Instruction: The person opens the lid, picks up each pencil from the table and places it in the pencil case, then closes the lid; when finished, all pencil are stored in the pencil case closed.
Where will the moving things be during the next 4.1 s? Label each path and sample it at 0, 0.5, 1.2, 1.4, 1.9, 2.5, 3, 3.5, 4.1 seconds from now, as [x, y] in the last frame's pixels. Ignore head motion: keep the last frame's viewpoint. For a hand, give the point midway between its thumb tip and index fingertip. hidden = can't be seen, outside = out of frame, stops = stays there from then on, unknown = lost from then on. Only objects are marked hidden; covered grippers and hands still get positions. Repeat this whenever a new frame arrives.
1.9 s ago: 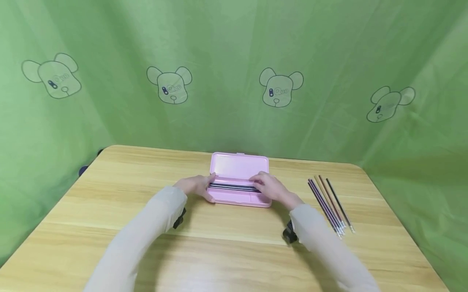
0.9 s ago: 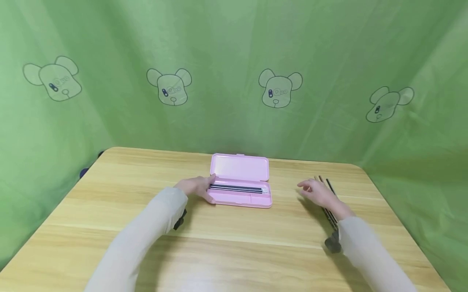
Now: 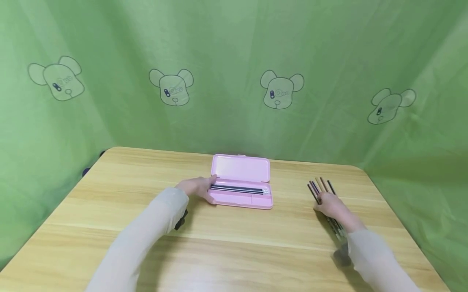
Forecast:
dark purple patterned pencil: [323, 211] [309, 206] [298, 190] [285, 188] [258, 188] [240, 185] stops
right hand: [327, 205] [316, 200] [307, 188] [295, 187] [269, 188] [251, 186] [249, 186] stops

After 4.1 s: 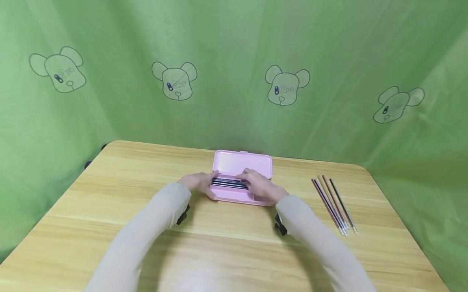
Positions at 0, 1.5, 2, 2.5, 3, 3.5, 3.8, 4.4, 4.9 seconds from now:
pink patterned pencil: [327, 207] [327, 207] [327, 207] [321, 204] [319, 205] [304, 197] [290, 190] [253, 182] [242, 180]
right hand: [251, 179] [316, 185] [331, 196] [328, 199] [327, 202] [314, 195] [302, 189] [277, 185] [258, 180]

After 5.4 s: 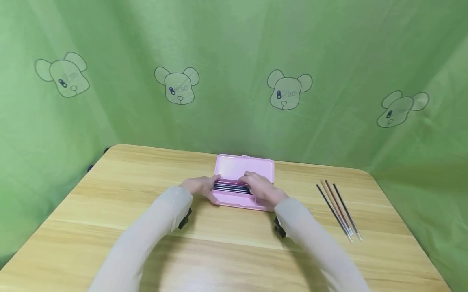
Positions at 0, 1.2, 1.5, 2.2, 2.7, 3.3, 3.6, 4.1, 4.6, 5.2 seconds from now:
dark blue pencil: [334, 213] [334, 213] [334, 213] [334, 213] [334, 213] [333, 212] [327, 210] [323, 208] [301, 197] [260, 191]
right hand: [253, 184] [278, 181] [291, 184] [317, 194] [333, 200] [336, 205] [332, 205] [328, 203] [310, 195] [281, 192]

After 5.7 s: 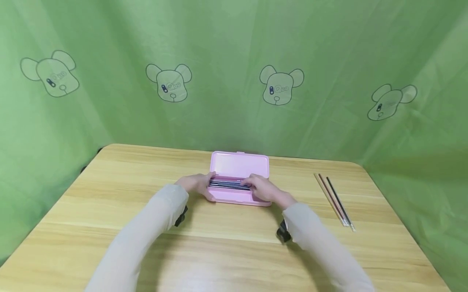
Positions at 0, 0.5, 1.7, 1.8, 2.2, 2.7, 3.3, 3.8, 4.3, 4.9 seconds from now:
yellow pencil: [329, 200] [329, 200] [329, 200] [329, 200] [329, 200] [329, 200] [328, 199] [318, 200] [312, 197] [281, 188]
right hand: [258, 185] [251, 185] [273, 182] [277, 182] [300, 186] [324, 191] [332, 194] [326, 198] [320, 196] [294, 187]

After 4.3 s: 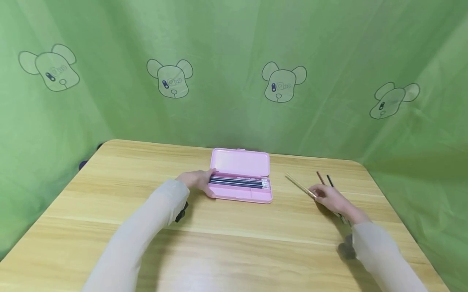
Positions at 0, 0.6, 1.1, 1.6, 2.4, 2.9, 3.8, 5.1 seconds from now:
yellow pencil: [313, 195] [282, 186] [256, 182] [241, 180] [238, 183] stops
right hand: [321, 194] [295, 186] [274, 183] [261, 183] [252, 182] [256, 181] [285, 183] [331, 192]

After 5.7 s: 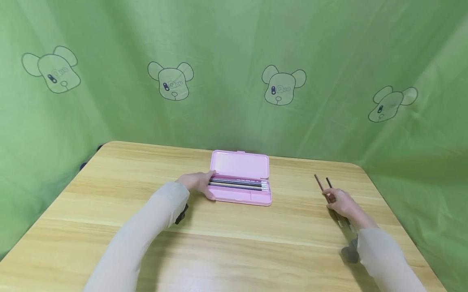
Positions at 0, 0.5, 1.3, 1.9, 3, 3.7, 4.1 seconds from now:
red pencil: [328, 200] [324, 202] [296, 189] [263, 184] [239, 179] stops
right hand: [335, 198] [332, 200] [310, 190] [286, 187] [252, 181] [258, 179] [270, 181]

